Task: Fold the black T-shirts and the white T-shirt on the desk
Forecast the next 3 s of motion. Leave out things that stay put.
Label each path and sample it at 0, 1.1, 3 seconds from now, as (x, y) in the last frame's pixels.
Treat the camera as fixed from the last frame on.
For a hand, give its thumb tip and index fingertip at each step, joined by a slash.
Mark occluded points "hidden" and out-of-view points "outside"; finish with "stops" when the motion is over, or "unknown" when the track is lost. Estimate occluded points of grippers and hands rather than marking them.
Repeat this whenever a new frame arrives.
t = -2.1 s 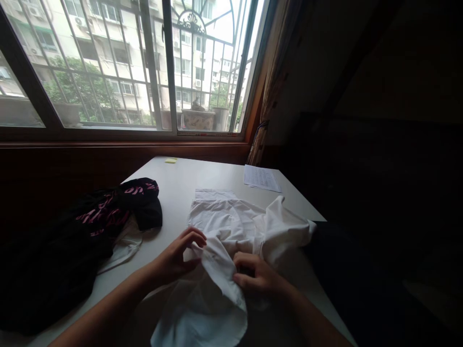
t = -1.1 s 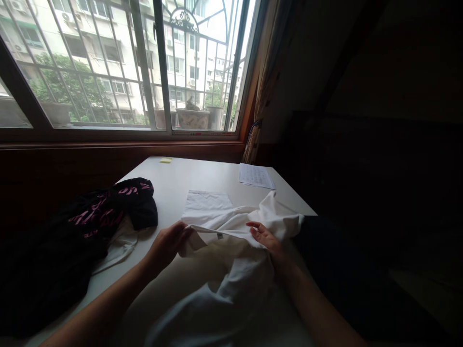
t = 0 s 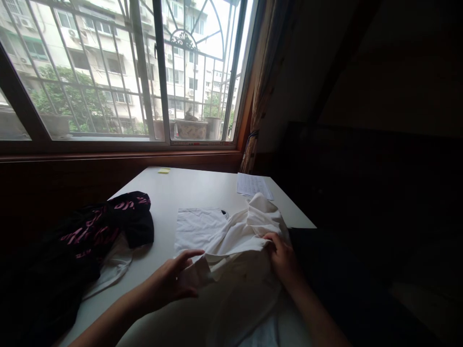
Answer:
white T-shirt: (231, 260) (215, 285) (224, 271)
left hand: (197, 289)/(200, 256) (161, 250)/(166, 242) unknown
right hand: (265, 243)/(261, 241) (272, 262)/(272, 264) (310, 208)/(302, 203)

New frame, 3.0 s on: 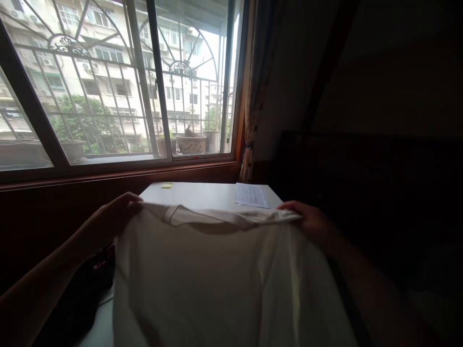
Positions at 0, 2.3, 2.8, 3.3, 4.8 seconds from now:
white T-shirt: (221, 278) (204, 281) stops
right hand: (284, 216)/(280, 212) (298, 329)/(288, 307) unknown

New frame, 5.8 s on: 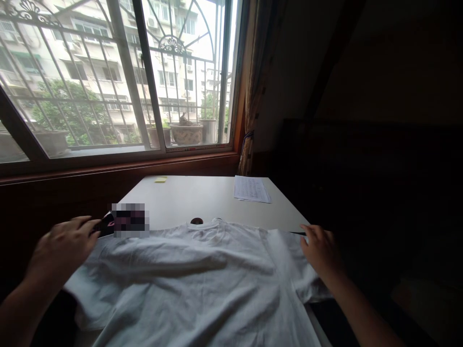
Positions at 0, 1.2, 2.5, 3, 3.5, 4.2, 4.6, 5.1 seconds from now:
white T-shirt: (203, 284) (204, 280) (205, 274) (204, 276) (205, 277) (204, 278) (206, 280) (209, 286)
left hand: (97, 235)/(99, 222) (184, 228)/(180, 217) (178, 228)/(175, 218) (178, 228)/(175, 217) (178, 228)/(175, 218) (179, 232)/(179, 220) (175, 236)/(176, 231) (180, 242)/(176, 229)
right hand: (303, 237)/(300, 226) (223, 228)/(228, 217) (234, 228)/(230, 222) (231, 230)/(229, 223) (228, 233)/(225, 223) (225, 233)/(225, 220) (225, 233)/(226, 220) (230, 233)/(231, 221)

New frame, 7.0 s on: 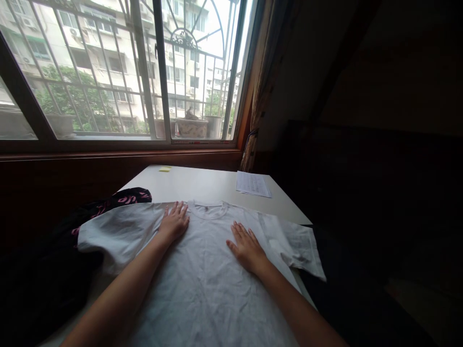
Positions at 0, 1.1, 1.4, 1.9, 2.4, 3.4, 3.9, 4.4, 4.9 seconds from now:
white T-shirt: (205, 271) (208, 286) (212, 284) (212, 278) (215, 265) (209, 260) (210, 257) (205, 260) (204, 261)
left hand: (188, 217)/(188, 205) (185, 290)/(184, 262) (190, 282)/(187, 256) (182, 232)/(174, 222) (192, 223)/(183, 212) (106, 226)/(88, 214) (116, 191)/(119, 172) (119, 193)/(122, 174) (119, 192)/(124, 175)
right hand: (228, 242)/(231, 226) (245, 261)/(245, 240) (245, 249)/(246, 231) (241, 230)/(245, 222) (242, 217)/(247, 210) (245, 216)/(247, 208) (245, 215)/(247, 208) (206, 226)/(206, 216) (136, 258)/(147, 233)

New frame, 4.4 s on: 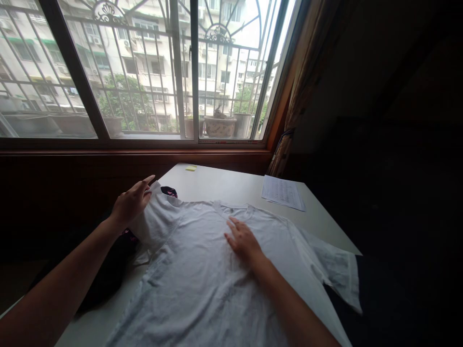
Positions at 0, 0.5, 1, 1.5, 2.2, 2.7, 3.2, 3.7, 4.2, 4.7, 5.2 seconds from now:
white T-shirt: (223, 272) (222, 273) (222, 272) (220, 272) (226, 271) (226, 271) (226, 272) (225, 278) (224, 281) (226, 276) (225, 273)
left hand: (151, 193)/(154, 177) (151, 193)/(156, 178) (195, 223)/(199, 218) (200, 223)/(197, 212) (205, 211)/(203, 202) (205, 211)/(203, 202) (206, 211)/(203, 202) (205, 217)/(210, 213) (208, 235)/(207, 221) (210, 224)/(210, 212) (210, 219)/(209, 208)
right hand: (227, 235)/(227, 223) (161, 254)/(172, 232) (161, 267)/(171, 238) (242, 235)/(247, 222) (262, 225)/(264, 216) (263, 223)/(266, 215) (271, 225)/(275, 217) (273, 229)/(271, 220) (251, 244)/(254, 230) (250, 231)/(255, 220) (252, 227)/(256, 217)

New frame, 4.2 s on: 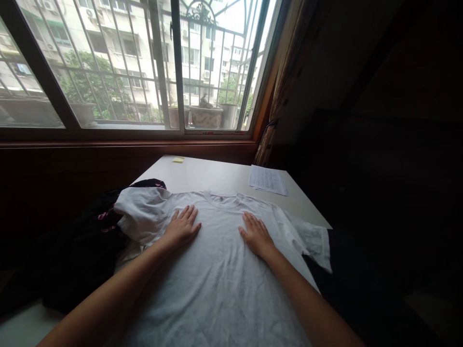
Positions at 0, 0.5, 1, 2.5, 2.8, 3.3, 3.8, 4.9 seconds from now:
left hand: (200, 224)/(198, 211) (201, 213)/(200, 202) (201, 209)/(199, 198) (193, 232)/(190, 216) (195, 229)/(193, 216) (199, 211)/(195, 201) (199, 209)/(194, 199) (197, 208)/(194, 197)
right hand: (241, 228)/(243, 215) (240, 217)/(243, 207) (241, 212)/(245, 204) (241, 237)/(246, 223) (239, 233)/(243, 221) (230, 215)/(234, 205) (248, 206)/(250, 206) (231, 218)/(232, 207)

